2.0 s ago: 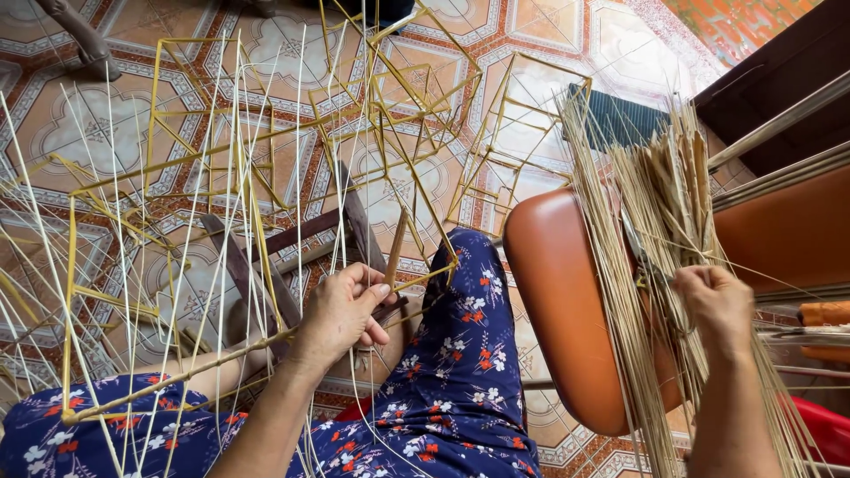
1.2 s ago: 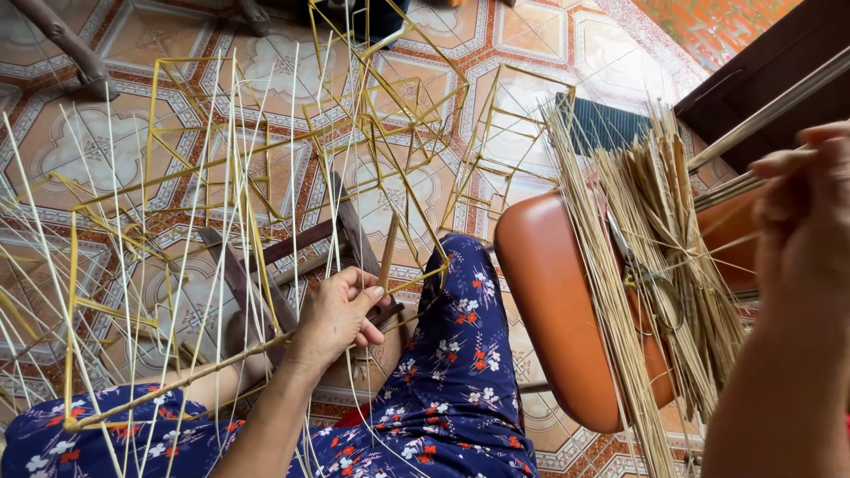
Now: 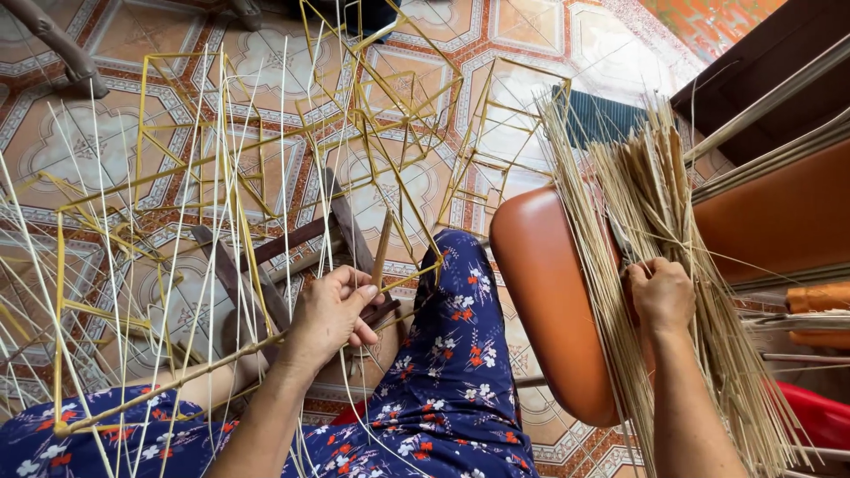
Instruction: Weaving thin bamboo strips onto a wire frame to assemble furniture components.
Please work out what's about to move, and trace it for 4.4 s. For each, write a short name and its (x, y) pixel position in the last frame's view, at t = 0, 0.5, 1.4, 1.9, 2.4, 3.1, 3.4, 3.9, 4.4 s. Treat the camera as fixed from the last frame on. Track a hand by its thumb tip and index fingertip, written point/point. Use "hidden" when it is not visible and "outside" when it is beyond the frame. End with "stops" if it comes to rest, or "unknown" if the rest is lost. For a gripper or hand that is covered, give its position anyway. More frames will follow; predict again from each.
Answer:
yellow wire frame with bamboo strips: (234, 262) (234, 258) (232, 258) (239, 246) (236, 245) (237, 239) (236, 238) (245, 238) (247, 232)
thin bamboo strip: (637, 266) (695, 184) (787, 104) hidden hidden (368, 203) (364, 205) (372, 227) (366, 232)
flat tan binding strip: (382, 250) (385, 247) (385, 247) (387, 236) (374, 237) (363, 232) (365, 234) (375, 259) (403, 285)
left hand: (370, 287)/(373, 286) (372, 286)/(374, 287) (372, 287)/(373, 288) (375, 277)/(376, 280) (370, 273)/(373, 276) (360, 268)/(367, 265) (360, 270)/(366, 267) (365, 274)/(365, 269) (369, 263)/(380, 273)
right hand: (632, 265)/(642, 269) (692, 228)/(687, 229) (717, 190)/(735, 186) unknown

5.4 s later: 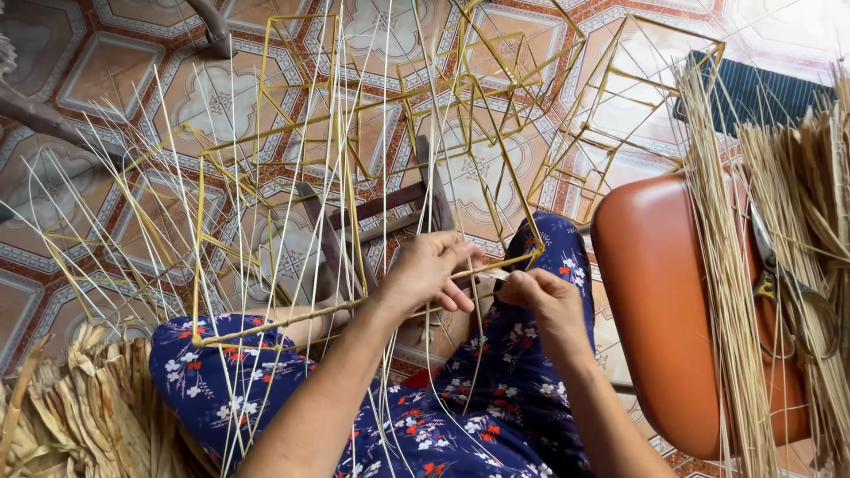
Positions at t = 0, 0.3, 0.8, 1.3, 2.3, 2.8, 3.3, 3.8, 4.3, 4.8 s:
thin bamboo strip: (449, 212) (474, 214) (468, 215) (462, 207) (463, 197) (466, 207) (460, 203) (460, 205) (466, 201) (467, 199)
short thin bamboo strip: hidden hidden hidden (707, 334) (688, 325) (678, 320) (699, 313) stops
flat tan binding strip: (494, 274) (520, 255) (500, 250) (491, 233) (494, 225) (500, 230) stops
left hand: (466, 245)/(473, 257) (441, 235)/(453, 233) (497, 262)/(487, 248) (485, 249)/(485, 263) (487, 247)/(487, 249) stops
right hand: (515, 274)/(507, 280) (532, 248)/(517, 263) (524, 241)/(505, 253) (715, 339)/(736, 340) (813, 263)/(804, 262) (694, 283)/(685, 281) outside (728, 299)/(730, 301) (803, 283)/(789, 280) (774, 279)/(763, 261)

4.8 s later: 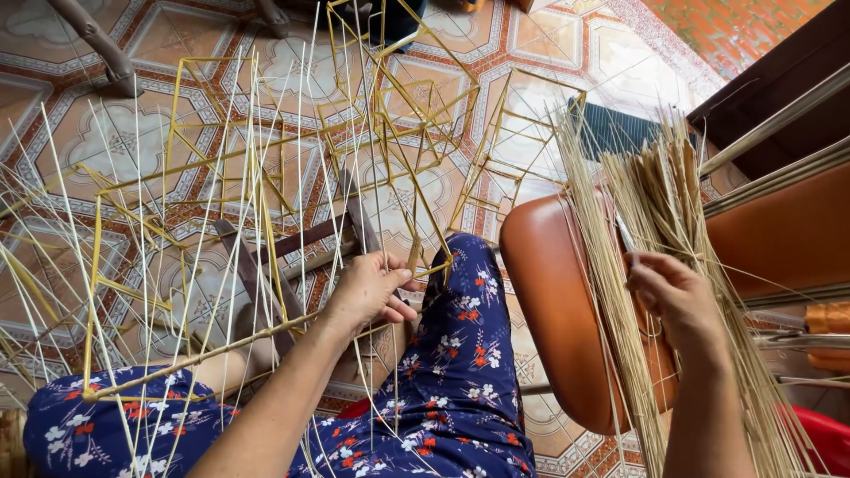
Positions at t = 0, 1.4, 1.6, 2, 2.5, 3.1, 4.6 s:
yellow wire frame with bamboo strips: (259, 247) (258, 220) (287, 204) (305, 217) (293, 215) (285, 214) (270, 230)
thin bamboo strip: (379, 226) (357, 214) (361, 214) (375, 223) stops
right hand: (640, 272)/(632, 258) (658, 226)/(654, 222) (656, 215)/(653, 210) (659, 353)/(651, 348) (645, 395)/(670, 394) (665, 377)/(676, 378) (740, 367)/(731, 348)

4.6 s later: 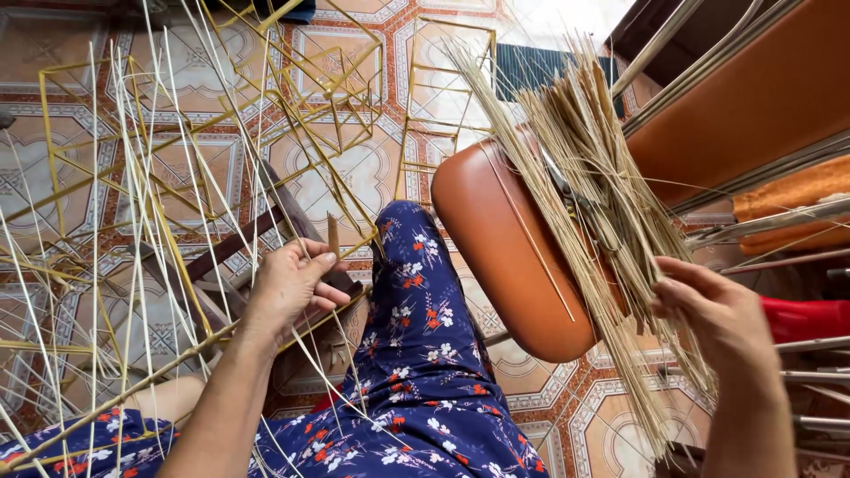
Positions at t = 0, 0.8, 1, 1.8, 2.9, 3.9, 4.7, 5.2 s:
yellow wire frame with bamboo strips: (166, 252) (169, 266) (168, 269) (163, 264) (163, 265) (168, 267) (151, 272) (165, 255)
long thin bamboo strip: (657, 272) (677, 177) (694, 151) (695, 123) (578, 236) (381, 246) (348, 245) (361, 226)
flat tan binding strip: (333, 236) (333, 240) (333, 240) (332, 234) (331, 236) hidden (358, 280) (364, 275)
left hand: (329, 253)/(334, 255) (327, 255)/(332, 256) (329, 255)/(333, 258) (326, 255)/(332, 257) (324, 256)/(329, 257) (388, 261)/(387, 254) (284, 176)/(289, 178) (362, 229)/(367, 229)
right hand: (676, 283)/(667, 267) (689, 231)/(685, 216) (700, 211)/(697, 202) (697, 199)/(694, 190) (587, 250)/(582, 244) (453, 339)/(449, 337) (650, 312)/(644, 303) (432, 292)/(419, 287)

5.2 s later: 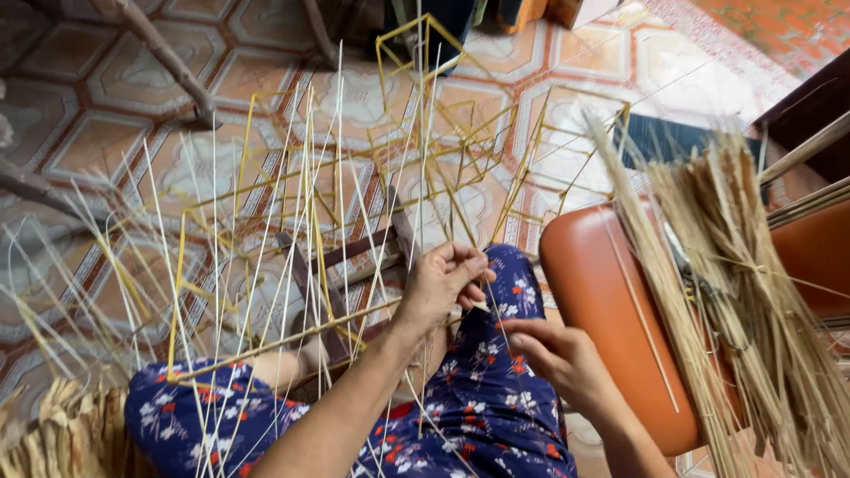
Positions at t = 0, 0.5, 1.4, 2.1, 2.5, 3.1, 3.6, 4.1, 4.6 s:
yellow wire frame with bamboo strips: (319, 246) (306, 246) (309, 253) (308, 257) (304, 253) stops
long thin bamboo strip: (475, 259) (430, 259) (436, 258) (432, 250) (427, 248) (419, 252) (431, 261) (429, 256) (434, 264)
flat tan binding strip: (475, 303) (453, 295) (450, 280) (439, 264) (435, 267) (426, 270) (429, 272) (431, 272) (436, 276)
left hand: (477, 262)/(479, 263) (436, 269)/(430, 261) (440, 293)/(436, 283) (438, 285)/(438, 289) (436, 285)/(439, 284) (434, 280)/(434, 281) (433, 282)/(434, 283) (431, 279)/(426, 274) (431, 284)/(434, 277)
right hand: (527, 336)/(513, 327) (469, 312)/(482, 305) (468, 283)/(465, 290) (499, 204)/(495, 192) (445, 264)/(444, 257) (444, 259)/(443, 259) (443, 261)/(443, 259) (472, 289)/(464, 297) (442, 295)/(446, 264)

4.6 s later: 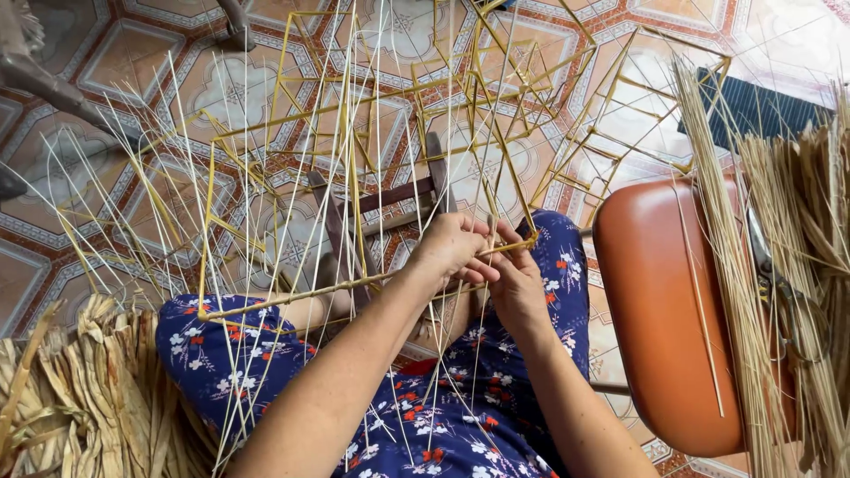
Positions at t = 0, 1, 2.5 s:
left hand: (484, 241)/(486, 234) (491, 235)/(490, 224) (455, 289)/(458, 280)
right hand: (493, 253)/(500, 221) (502, 232)/(496, 214) (511, 240)/(510, 235)

